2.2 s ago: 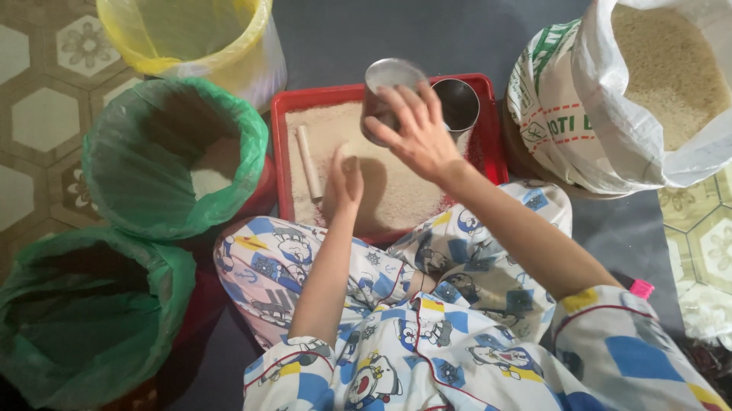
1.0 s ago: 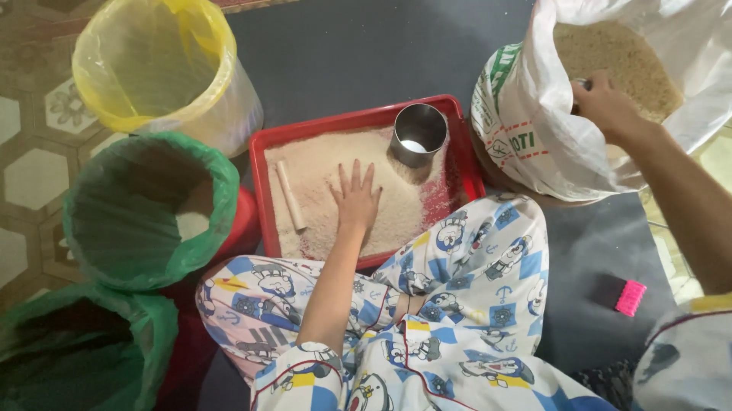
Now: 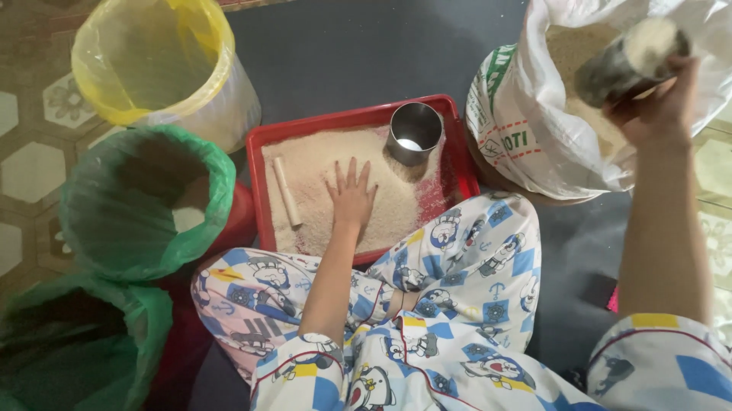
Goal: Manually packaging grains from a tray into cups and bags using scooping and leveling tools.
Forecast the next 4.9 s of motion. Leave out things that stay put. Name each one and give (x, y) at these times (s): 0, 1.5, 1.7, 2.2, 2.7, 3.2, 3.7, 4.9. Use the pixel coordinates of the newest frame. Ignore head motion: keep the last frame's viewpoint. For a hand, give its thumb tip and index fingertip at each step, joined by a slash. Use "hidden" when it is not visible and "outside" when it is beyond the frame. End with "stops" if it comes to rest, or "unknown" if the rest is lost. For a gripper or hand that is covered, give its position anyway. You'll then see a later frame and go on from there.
small steel cup: (633, 63) (373, 137) (378, 144) (584, 49) (608, 100) (613, 90) (620, 78) (373, 131)
left hand: (376, 185)/(367, 162) (354, 201)/(352, 185) (341, 214)/(339, 198) (358, 200)/(355, 196) (376, 182)/(377, 172) (352, 187)/(338, 179) (354, 194)/(352, 179) (349, 194)/(339, 173)
right hand: (673, 57)/(637, 46) (384, 166)/(354, 139) (394, 166)/(360, 159) (562, 71)/(588, 29) (596, 110)/(621, 89) (584, 98)/(576, 103) (651, 77)/(626, 59) (372, 157)/(370, 111)

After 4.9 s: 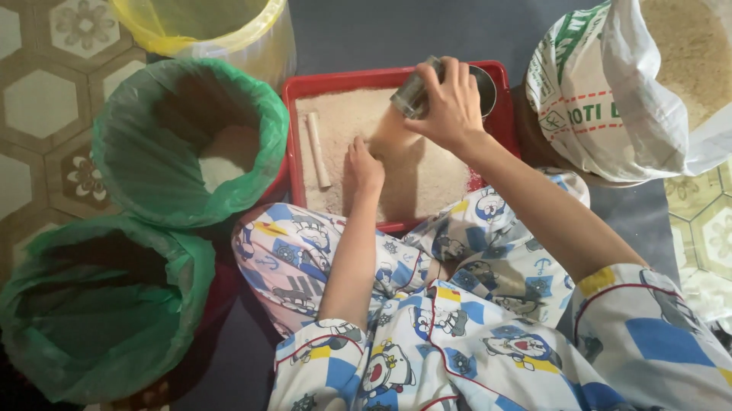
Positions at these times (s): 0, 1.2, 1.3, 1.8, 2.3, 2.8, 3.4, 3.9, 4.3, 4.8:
small steel cup: (417, 90) (711, 28) (728, 15) (660, 51) (644, 75) outside (450, 80) (405, 91) (403, 91) (378, 121)
left hand: (372, 159)/(364, 135) (395, 144)/(380, 116) (390, 146)/(377, 118) (388, 145)/(374, 116) (387, 143)/(374, 115) (387, 145)/(374, 118) (378, 138)/(357, 118) (370, 134)/(351, 119) (371, 132)/(351, 118) (400, 139)/(354, 115)
right hand: (411, 119)/(419, 67) (687, 43)/outside (683, 44)/outside (621, 76)/(639, 49) (640, 81)/(638, 84) outside (438, 97)/(467, 52) (397, 129)/(393, 85) (392, 121)/(407, 79) (394, 109)/(397, 119)

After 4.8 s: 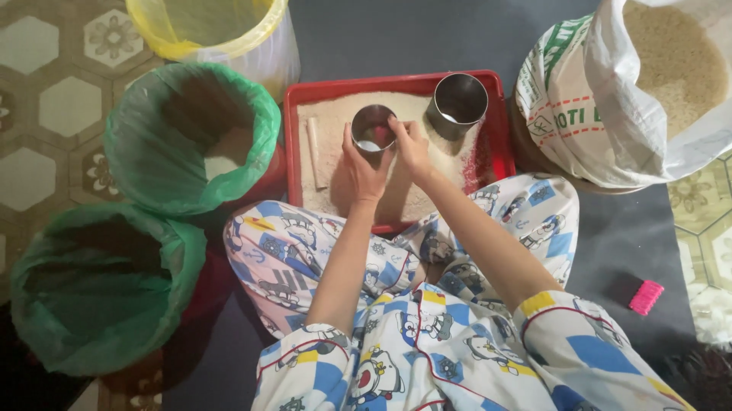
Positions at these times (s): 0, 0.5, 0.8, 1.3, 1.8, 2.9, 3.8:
small steel cup: (373, 129) (373, 118) (373, 118) (373, 118) (373, 118) (373, 118) (346, 120)
left hand: (394, 147)/(350, 124) (394, 158)/(341, 129) (404, 199)/(368, 180) (395, 204)/(397, 196) (391, 186)/(389, 171) (354, 126)/(342, 109) (356, 125)/(348, 129)
right hand: (389, 118)/(394, 128) (463, 226)/(466, 204) (478, 240)/(485, 225) (405, 220)/(403, 201) (397, 197)/(400, 188) (453, 127)/(468, 118) (440, 127)/(473, 108)

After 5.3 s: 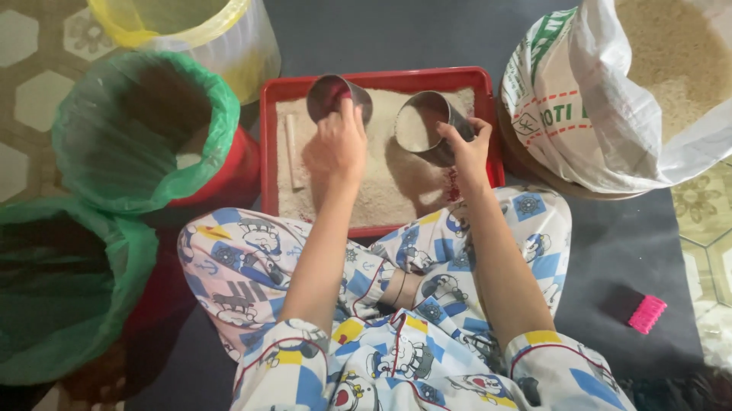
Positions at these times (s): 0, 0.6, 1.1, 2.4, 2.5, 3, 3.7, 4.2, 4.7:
small steel cup: (339, 100) (368, 132) (365, 141) (361, 146) stops
large dark steel cup: (432, 128) (439, 111) (414, 87) (457, 138) (447, 145) (436, 110) (409, 80) (429, 129) (409, 90)
left hand: (362, 108)/(352, 105) (395, 147)/(383, 147) (385, 159)/(352, 132) (346, 162)/(328, 156) (353, 168)/(333, 159) (350, 172)/(332, 158) (344, 173)/(328, 156) (345, 171)/(329, 160) (317, 162)/(300, 157)
right hand: (440, 121)/(471, 118) (426, 120)/(475, 93) (391, 126)/(432, 73) (425, 160)/(463, 132) (415, 165)/(456, 138) (417, 130)/(459, 90) (396, 126)/(414, 79) (417, 135)/(455, 119) (391, 136)/(421, 88)

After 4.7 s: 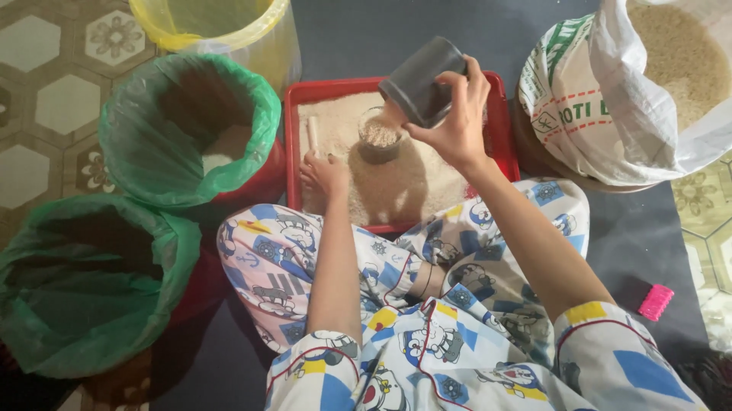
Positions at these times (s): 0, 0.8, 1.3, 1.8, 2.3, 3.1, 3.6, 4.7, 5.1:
large dark steel cup: (424, 83) (434, 93) (453, 140) (449, 140) (450, 139) stops
cream leveling tube: (315, 144) (312, 146) (315, 148) (334, 130) (334, 118) (336, 123) (344, 104) (355, 106) (360, 104)
left hand: (329, 157)/(313, 152) (318, 161)/(312, 158) (321, 156)/(318, 161) (337, 153)/(321, 146) (346, 135)/(328, 127) (349, 136)/(333, 130) (350, 118)/(336, 105) (355, 125)/(352, 109) (355, 124)/(355, 107)
right hand: (407, 126)/(437, 79) (426, 139)/(439, 102) (438, 177)/(457, 138) (433, 174)/(452, 137) (434, 172)/(455, 135) (430, 168)/(454, 132) (432, 168)/(455, 132) stops

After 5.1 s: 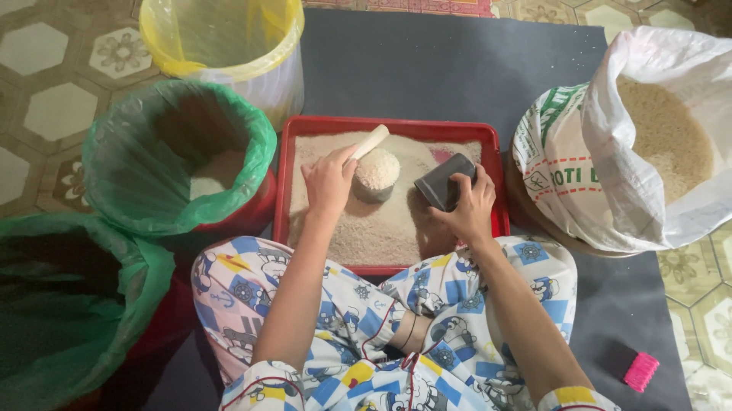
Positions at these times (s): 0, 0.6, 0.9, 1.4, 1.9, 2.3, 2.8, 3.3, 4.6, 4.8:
cream leveling tube: (364, 146) (366, 145) (367, 145) (369, 145) (374, 151) (383, 159) (383, 159) (382, 162) hidden hidden
left hand: (355, 163)/(357, 146) (355, 162)/(360, 145) (354, 160)/(360, 144) (355, 160)/(362, 145) (357, 164)/(365, 149) (364, 170)/(374, 155) (388, 192)/(376, 154) (376, 185)/(373, 155) (389, 204)/(368, 152) (386, 190)/(352, 143)
right hand: (427, 208)/(453, 177) (428, 208)/(453, 177) (428, 207)/(452, 176) (428, 206)/(452, 176) (428, 207)/(452, 176) (427, 207)/(453, 176) (429, 208)/(454, 177) (430, 206)/(455, 176) (430, 208)/(460, 182) (437, 191)/(469, 179)

